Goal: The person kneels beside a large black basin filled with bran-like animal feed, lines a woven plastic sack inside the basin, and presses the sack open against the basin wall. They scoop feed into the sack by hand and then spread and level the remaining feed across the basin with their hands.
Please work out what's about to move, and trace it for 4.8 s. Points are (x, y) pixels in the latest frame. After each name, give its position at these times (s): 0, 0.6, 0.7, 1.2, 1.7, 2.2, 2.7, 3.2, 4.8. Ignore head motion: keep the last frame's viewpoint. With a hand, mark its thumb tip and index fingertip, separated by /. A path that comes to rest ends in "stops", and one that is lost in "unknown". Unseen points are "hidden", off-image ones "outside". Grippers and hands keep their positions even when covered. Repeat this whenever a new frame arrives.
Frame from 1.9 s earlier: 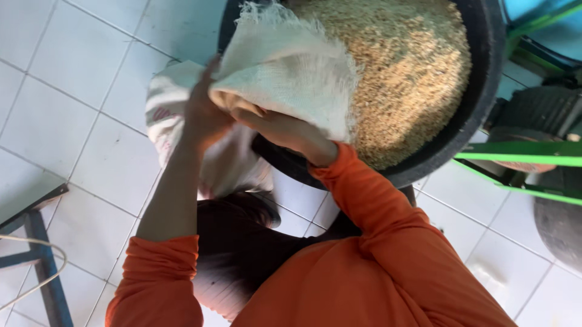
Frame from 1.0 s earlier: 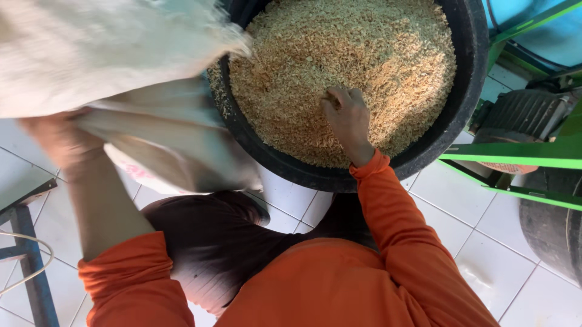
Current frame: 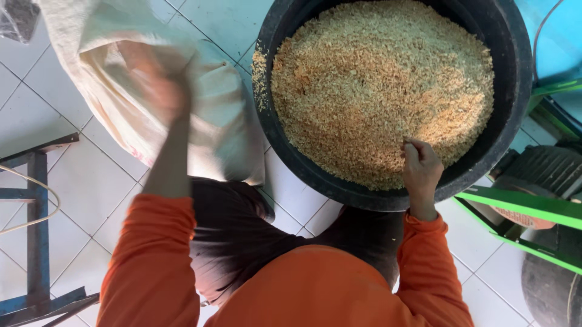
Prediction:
white woven plastic sack: (150, 100) (168, 89) (168, 89) (168, 89) (168, 89) (202, 97) (220, 101) (209, 97) (198, 98)
left hand: (170, 51)/(123, 36) (327, 122)/(321, 80) (324, 143)/(323, 97) (302, 134)/(303, 98) (160, 31)/(121, 4) (193, 112)/(175, 92) (208, 119)/(180, 95) (189, 99)/(164, 77) (293, 134)/(293, 97)
right hand: (410, 145)/(408, 141) (409, 134)/(411, 128) (409, 127)/(410, 121) (410, 119)/(413, 119) (413, 127)/(418, 125) (546, 87)/(541, 90) (414, 89)/(427, 76) (345, 131)/(343, 94) (538, 52)/(540, 45)

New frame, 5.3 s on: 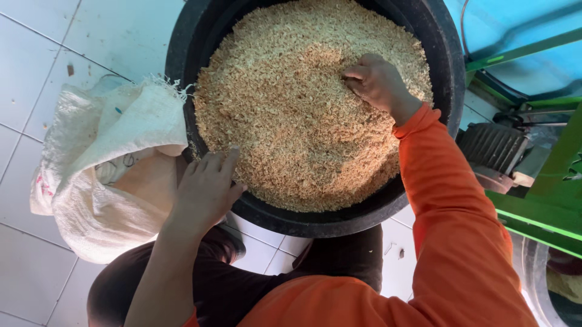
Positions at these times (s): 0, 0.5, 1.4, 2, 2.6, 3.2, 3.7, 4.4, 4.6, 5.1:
left hand: (243, 187)/(233, 147) (243, 187)/(234, 148) (248, 178)/(244, 142) (242, 150)/(228, 123) (239, 150)/(217, 123) (239, 147)/(220, 123) (240, 148)/(224, 125) (236, 147)/(223, 126) (244, 152)/(227, 129) (246, 151)/(228, 129)
right hand: (347, 83)/(347, 78) (371, 85)/(376, 78) (402, 122)/(406, 123) (471, 51)/(465, 53) (238, 58)/(253, 35) (231, 32)/(239, 27) (233, 36)/(228, 20) outside (376, 91)/(404, 64) (277, 67)/(309, 31)

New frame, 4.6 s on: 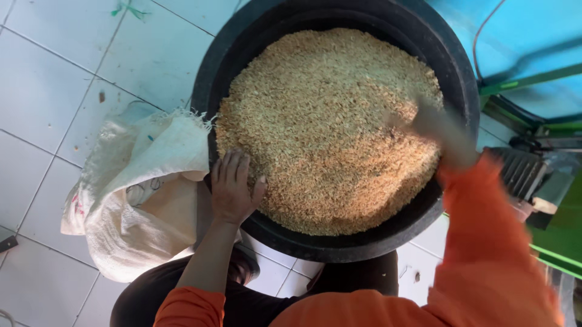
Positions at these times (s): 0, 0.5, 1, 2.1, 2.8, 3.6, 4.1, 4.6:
right hand: (388, 118)/(414, 92) (293, 97)/(323, 63) (361, 166)/(374, 129) (336, 150)/(349, 134) (320, 162)/(323, 161) (346, 78)/(345, 76) (358, 82)/(360, 82) (450, 22)/(448, 25)

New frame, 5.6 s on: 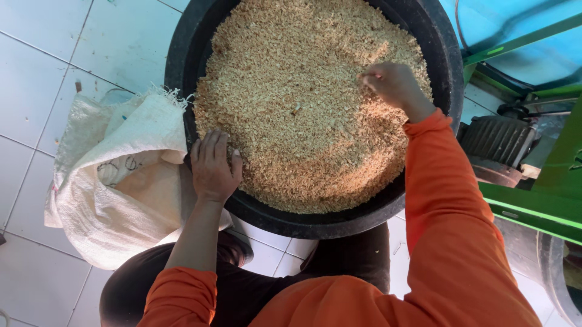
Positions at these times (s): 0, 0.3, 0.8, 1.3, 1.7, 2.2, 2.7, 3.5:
right hand: (367, 79)/(363, 79) (411, 18)/(414, 20) (299, 97)/(301, 90) unknown

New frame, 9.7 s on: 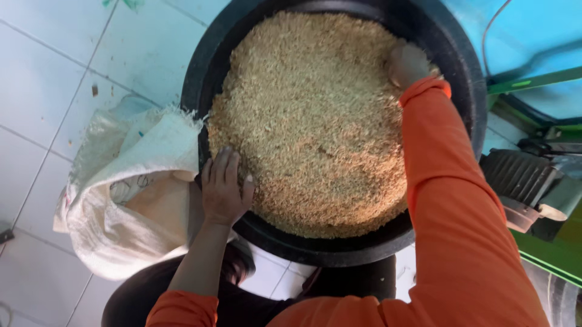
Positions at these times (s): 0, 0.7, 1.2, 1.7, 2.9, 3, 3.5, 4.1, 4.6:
left hand: (248, 176)/(235, 153) (252, 168)/(239, 145) (318, 163)/(316, 141) (328, 171)/(320, 166) (285, 177)/(282, 161) (283, 172)/(281, 158) (268, 158)/(266, 154) (282, 164)/(283, 154) (292, 175)/(256, 158)
right hand: (387, 53)/(399, 39) (329, 144)/(331, 142) (345, 158)/(341, 155) (336, 173)/(333, 166) (447, 99)/(451, 92) (468, 68)/(477, 62) (367, 129)/(367, 124) (312, 161)/(314, 155) (436, 141)/(429, 149)

